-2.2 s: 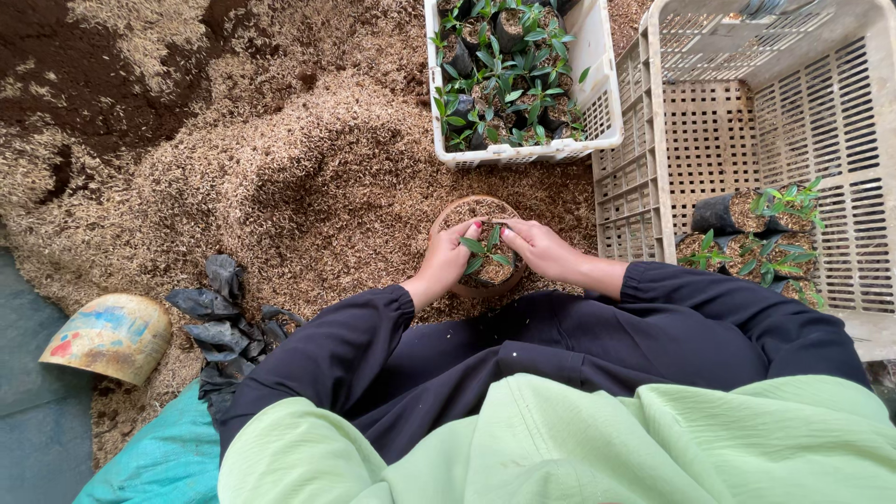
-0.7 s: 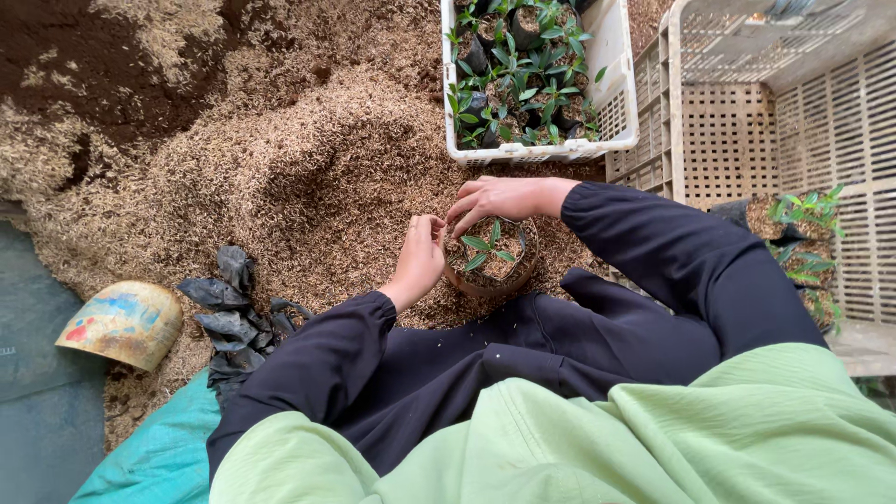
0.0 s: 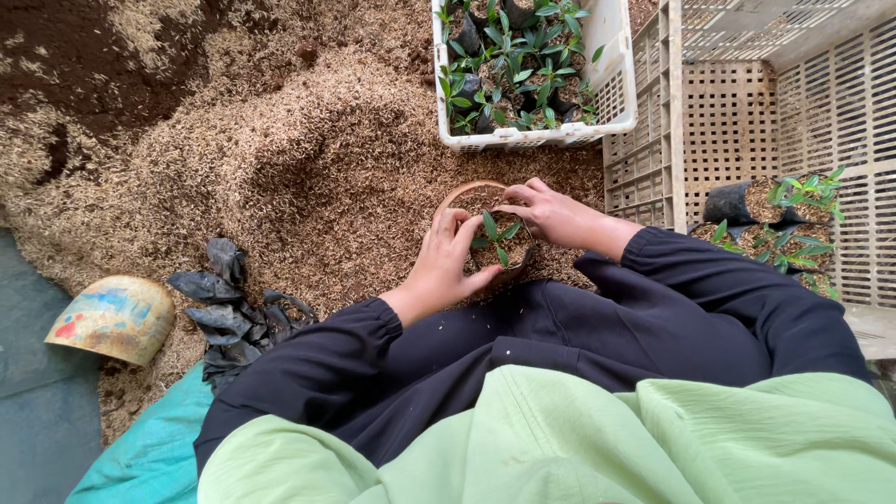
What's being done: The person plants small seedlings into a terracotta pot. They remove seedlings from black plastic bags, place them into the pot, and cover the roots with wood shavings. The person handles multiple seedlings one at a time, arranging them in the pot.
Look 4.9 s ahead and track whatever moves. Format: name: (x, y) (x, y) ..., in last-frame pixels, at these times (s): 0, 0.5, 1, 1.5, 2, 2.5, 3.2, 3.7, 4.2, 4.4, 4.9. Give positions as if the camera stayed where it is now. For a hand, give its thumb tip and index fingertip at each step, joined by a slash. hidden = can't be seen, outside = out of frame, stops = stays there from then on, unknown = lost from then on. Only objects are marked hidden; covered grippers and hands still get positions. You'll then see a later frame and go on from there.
left hand: (494, 270)/(480, 215) (495, 258)/(501, 229) (493, 257)/(503, 236) (490, 256)/(498, 239) (496, 255)/(503, 232) (383, 201)/(395, 183) (387, 221)/(400, 211) (476, 268)/(462, 213) (493, 246)/(486, 216) (493, 242)/(495, 216) (491, 254)/(503, 231)
right hand: (536, 236)/(496, 208) (534, 212)/(524, 200) (522, 219)/(509, 208) (521, 245)/(503, 233) (523, 231)/(498, 222) (453, 189)/(454, 188) (433, 219)/(427, 212) (478, 157)/(472, 145) (526, 184)/(515, 162) (519, 192)/(507, 172) (511, 225)/(488, 211)

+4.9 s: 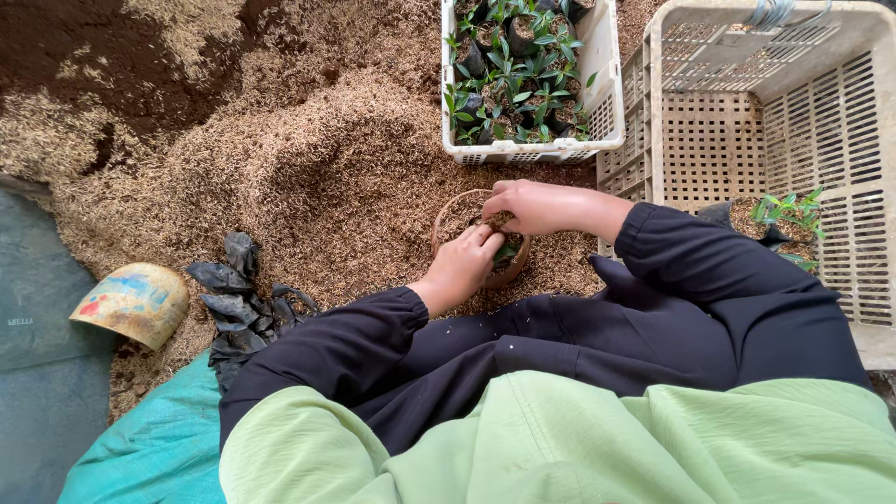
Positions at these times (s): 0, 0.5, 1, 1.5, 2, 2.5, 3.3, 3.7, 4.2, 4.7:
green seedling in black plastic bag: (500, 245) (500, 248) (498, 250) (487, 242) (496, 244) (490, 238) (478, 244) stops
left hand: (487, 260)/(499, 238) (484, 268)/(498, 244) (480, 259)/(492, 235) (483, 249)/(487, 233) (483, 255)/(490, 239) (487, 244)/(492, 224) (459, 245)/(452, 251) (457, 284)/(469, 268) (452, 283)/(473, 255) (438, 267)/(459, 246)
right hand: (507, 232)/(485, 219) (506, 231)/(486, 223) (506, 239)/(487, 228) (513, 263)/(498, 256) (495, 228)/(479, 225) (518, 267)/(495, 262) (497, 216)/(488, 206) (508, 235)/(495, 226) (508, 267)/(491, 256) (546, 215)/(524, 218)

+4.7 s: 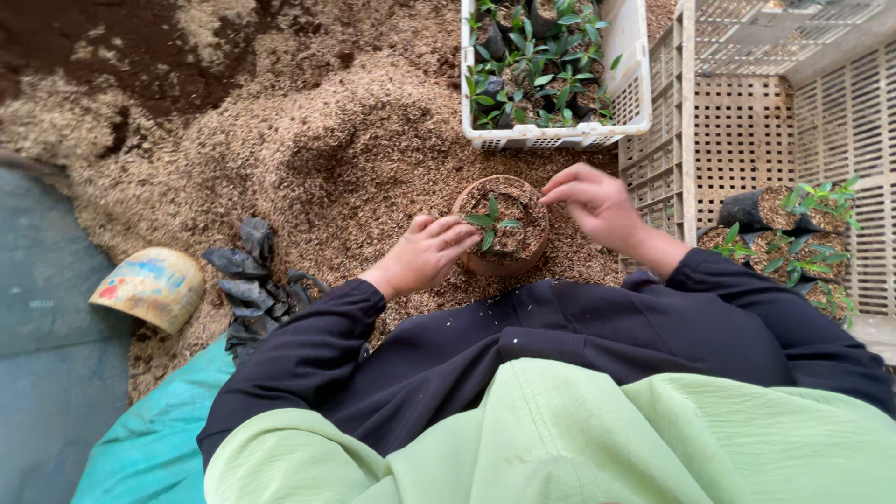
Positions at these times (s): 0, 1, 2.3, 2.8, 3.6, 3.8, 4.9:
green seedling in black plastic bag: (497, 228) (511, 212) (503, 225) (506, 229) (506, 230) (505, 230) (496, 222)
left hand: (453, 255)/(475, 234) (424, 250)/(390, 227) (500, 237)/(512, 183) (502, 235)/(511, 196) (491, 241)/(501, 225) (492, 238)/(501, 221) (500, 220)/(499, 206)
right hand: (566, 203)/(544, 205) (414, 231)/(418, 202) (539, 227)/(543, 218) (531, 244)/(533, 242) (504, 207)/(491, 196) (518, 220)/(498, 205) (522, 263)/(494, 247)

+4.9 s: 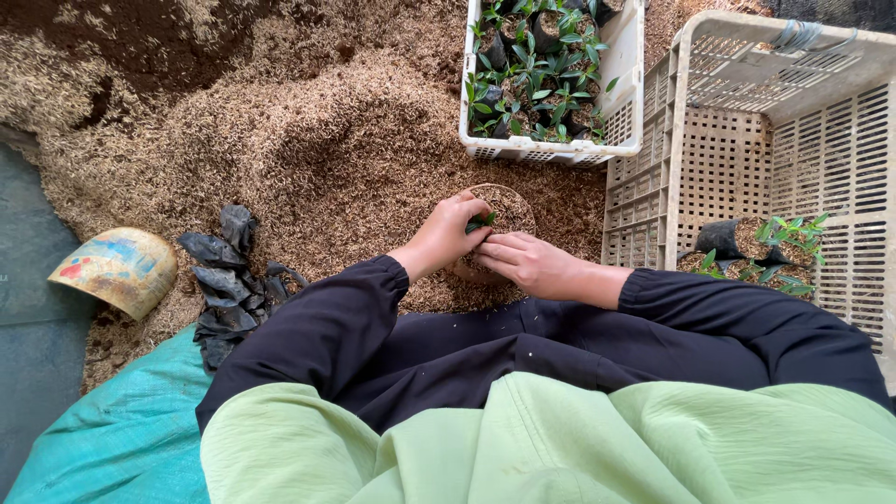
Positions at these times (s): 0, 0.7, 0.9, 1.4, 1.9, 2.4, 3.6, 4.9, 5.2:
left hand: (488, 229)/(487, 214) (483, 244)/(492, 227) (485, 235)/(487, 219) (489, 220)/(489, 214) (456, 255)/(471, 216) (452, 265)/(465, 232) (466, 259)/(483, 242) (478, 210)/(486, 205) (486, 210)/(493, 207)
right hand: (506, 272)/(480, 255) (495, 215)/(480, 211) (506, 232)/(495, 220) (504, 270)/(478, 253) (527, 247)/(504, 228) (528, 249)/(505, 229) (513, 258)/(489, 241) (502, 205)/(496, 204) (491, 218)/(487, 215)

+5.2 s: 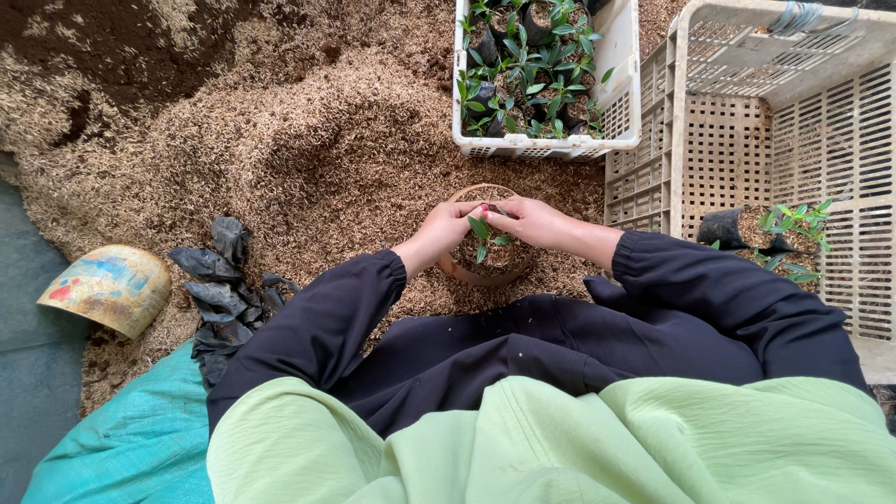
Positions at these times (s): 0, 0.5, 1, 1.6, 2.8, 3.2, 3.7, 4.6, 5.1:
left hand: (484, 209)/(491, 206) (482, 211)/(488, 202) (473, 207)/(473, 201) (469, 210)/(475, 199) (448, 269)/(477, 254) (454, 265)/(477, 249) (452, 263)/(472, 248) (444, 244)/(468, 221) (470, 267)/(474, 222)
right hand: (490, 217)/(485, 214) (496, 212)/(490, 204) (513, 226)/(487, 214) (518, 227)/(484, 216) (521, 276)/(493, 267) (524, 255)/(494, 245) (521, 254)/(493, 243) (529, 200)/(494, 186) (512, 257)/(506, 214)

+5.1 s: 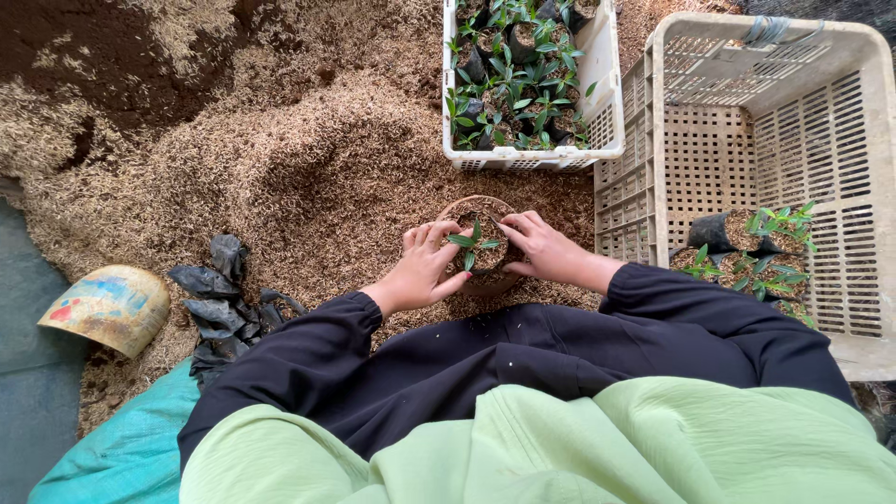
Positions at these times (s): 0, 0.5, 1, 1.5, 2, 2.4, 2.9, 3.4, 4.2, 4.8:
left hand: (466, 277)/(469, 233) (485, 255)/(479, 236) (479, 259)/(480, 244) (477, 253)/(480, 240) (469, 251)/(473, 241) (441, 258)/(467, 220) (439, 287)/(459, 259) (447, 288)/(472, 251) (453, 291)/(476, 257) (445, 267)/(463, 235)
right hand: (508, 267)/(500, 225) (515, 223)/(507, 210) (481, 230)/(469, 222) (515, 256)/(495, 249) (496, 239)/(474, 231) (517, 211)/(492, 202) (514, 281)/(501, 263) (513, 290)/(500, 285) (505, 281)/(482, 269) (508, 251)/(486, 224)

